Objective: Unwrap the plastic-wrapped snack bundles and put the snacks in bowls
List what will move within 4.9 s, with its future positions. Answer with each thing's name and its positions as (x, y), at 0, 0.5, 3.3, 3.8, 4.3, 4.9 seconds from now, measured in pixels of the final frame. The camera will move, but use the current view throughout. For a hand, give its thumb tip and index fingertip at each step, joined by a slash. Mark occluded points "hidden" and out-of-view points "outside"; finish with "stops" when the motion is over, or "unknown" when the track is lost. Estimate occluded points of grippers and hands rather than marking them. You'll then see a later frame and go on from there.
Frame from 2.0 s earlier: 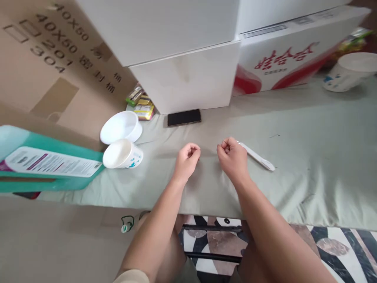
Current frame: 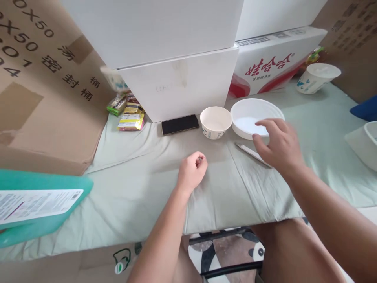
pair of gold snack packets: (132, 110) (132, 110) (132, 110) (161, 155) (154, 176) (175, 170)
clear plastic wrap sheet: hidden hidden (120, 136) (154, 157) (154, 176) (175, 170)
pink snack bundle: hidden hidden hidden (126, 137) (140, 145) (140, 145)
dark purple snack bundle: hidden hidden hidden (118, 127) (143, 130) (143, 130)
green-edged snack pack: (117, 105) (117, 105) (117, 105) (128, 154) (122, 165) (122, 165)
yellow and white snack pack: (131, 121) (131, 121) (131, 121) (145, 176) (122, 193) (124, 193)
left hand: (204, 161)/(205, 165) (179, 162)/(176, 161) (133, 178)/(131, 173) (118, 177)/(107, 166) (127, 180)/(121, 167) (179, 174)/(175, 160)
right hand: (254, 134)/(251, 126) (193, 166)/(181, 166) unknown

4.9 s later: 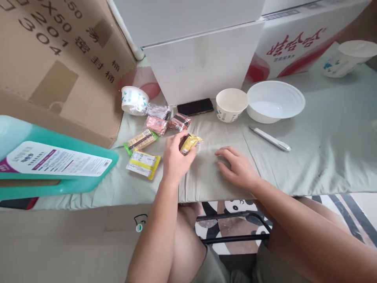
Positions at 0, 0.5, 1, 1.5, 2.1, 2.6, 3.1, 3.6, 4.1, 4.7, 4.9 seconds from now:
white utility knife: (270, 139) (270, 139) (256, 144) (237, 137) (235, 144) (232, 152) (226, 152) (252, 132) (256, 136) stops
pair of gold snack packets: (190, 144) (229, 134) (221, 132) (216, 139) (205, 130) (220, 132) (199, 123) (230, 147) (225, 150) (227, 153) (221, 139)
clear plastic wrap sheet: (190, 144) (229, 132) (222, 133) (217, 140) (207, 131) (221, 134) (199, 123) (232, 147) (223, 151) (217, 147) (225, 141)
left hand: (194, 148)/(190, 135) (225, 128)/(233, 131) (220, 136)/(213, 126) (221, 146)/(205, 122) (209, 135)/(193, 124) (220, 140)/(212, 126) (194, 125)/(188, 121) (217, 139)/(211, 135) (220, 151)/(218, 144) (207, 137)/(207, 141) (194, 135)/(192, 138)
right hand: (219, 163)/(212, 157) (252, 143)/(247, 135) (260, 145)/(256, 142) (223, 147)/(229, 142) (229, 137)/(225, 147) (224, 141)/(226, 158) (221, 153)/(225, 165) (249, 141)/(245, 132) (242, 149)/(234, 139) (242, 148)/(235, 147) (259, 140)/(255, 141)

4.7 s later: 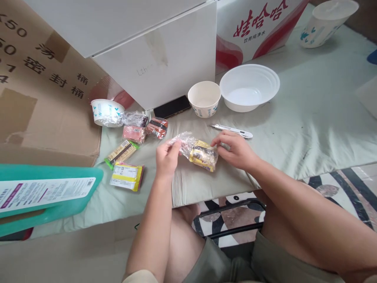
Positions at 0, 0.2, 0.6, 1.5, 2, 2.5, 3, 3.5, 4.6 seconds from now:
pair of gold snack packets: (203, 155) (194, 142) (195, 149) (206, 156) (201, 151) (204, 157) (200, 156) (201, 151) (207, 143)
clear plastic wrap sheet: (193, 149) (200, 142) (200, 150) (197, 160) (197, 169) (195, 166) (192, 154) (194, 160) (199, 157)
left hand: (181, 141)/(183, 144) (168, 141)/(168, 144) (174, 140)/(169, 134) (160, 141)/(160, 143) (192, 159)/(189, 144) (182, 144)/(182, 150) (175, 136)/(178, 141) (174, 131)/(176, 142) (199, 155)/(188, 136)
right hand: (219, 146)/(212, 147) (235, 135)/(231, 137) (230, 134)/(228, 132) (228, 175)/(232, 183) (208, 154)/(204, 143) (206, 159)/(198, 140) (206, 165)/(194, 150) (201, 162)/(197, 143) (200, 159)/(199, 132)

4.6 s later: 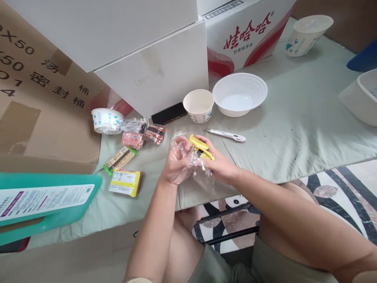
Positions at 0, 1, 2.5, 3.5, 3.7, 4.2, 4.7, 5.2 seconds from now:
pair of gold snack packets: (201, 147) (228, 91) stops
clear plastic wrap sheet: (193, 161) (188, 147) (199, 159) (202, 157) (203, 155) (198, 152) (196, 151) (202, 166)
left hand: (193, 160)/(183, 141) (174, 157)/(168, 144) (162, 142)/(160, 146) (178, 151)/(174, 150) (173, 150)/(169, 148) (156, 146)/(161, 146) (165, 155)/(159, 138) (175, 164)/(181, 145)
right hand: (194, 163)/(194, 137) (258, 93)/(245, 93) (231, 120)/(234, 121) (230, 132)/(231, 134) (237, 129)/(241, 132) (241, 122)/(242, 131) (229, 143)/(226, 126) (206, 156)/(202, 140)

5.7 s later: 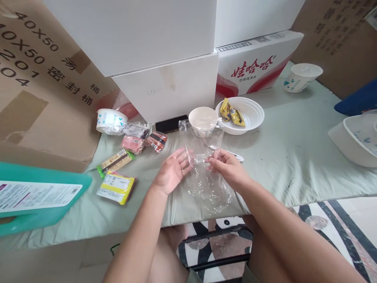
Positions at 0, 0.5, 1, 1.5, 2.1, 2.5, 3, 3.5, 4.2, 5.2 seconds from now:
clear plastic wrap sheet: (204, 167) (198, 168) (199, 171) (194, 166) (200, 162) (202, 168) (213, 133) hidden hidden hidden
red and black snack bundle: (156, 141) (156, 141) (156, 141) (156, 141) (156, 141) (156, 141) (156, 141) (156, 141) (171, 160) (194, 152)
left hand: (179, 156)/(185, 149) (187, 163)/(187, 158) (186, 164)/(186, 162) (188, 161)/(182, 160) (182, 160)/(179, 155) (204, 169)/(204, 160) (191, 162)/(191, 159) (181, 159)/(182, 162) (140, 157)/(139, 164) (199, 157)/(186, 148)
right hand: (206, 161)/(215, 163) (208, 163)/(211, 164) (210, 159)/(213, 145) (203, 166)/(210, 164) (208, 165)/(214, 150) (204, 168)/(211, 162) (216, 140)/(218, 139) (188, 102)/(201, 116) (173, 168)/(166, 154) (225, 155)/(224, 153)

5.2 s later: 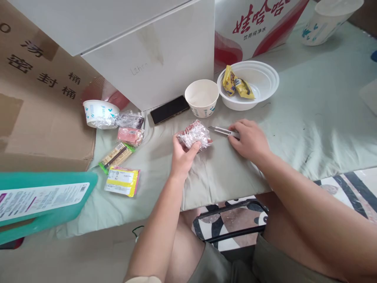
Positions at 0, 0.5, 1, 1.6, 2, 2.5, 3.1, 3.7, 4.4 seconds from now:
white utility knife: (229, 133) (209, 149) (202, 152) (198, 153) (198, 154) (197, 155) (221, 135) (232, 134) (232, 134)
red and black snack bundle: (195, 136) (196, 138) (196, 139) (190, 138) (185, 135) (175, 135) (197, 143) (202, 145) (202, 147)
left hand: (200, 141)/(186, 133) (195, 143)/(188, 134) (195, 143)/(185, 137) (194, 145)/(178, 137) (191, 146)/(174, 136) (168, 135)/(170, 132) (198, 148)/(187, 137) (192, 143)/(191, 146) (172, 143)/(169, 144)
right hand: (230, 136)/(228, 133) (204, 145)/(208, 158) (196, 156)/(200, 165) (192, 159)/(201, 170) (192, 160)/(201, 170) (194, 160)/(202, 172) (224, 142)/(215, 125) (215, 146)/(209, 136) (226, 140)/(222, 142)

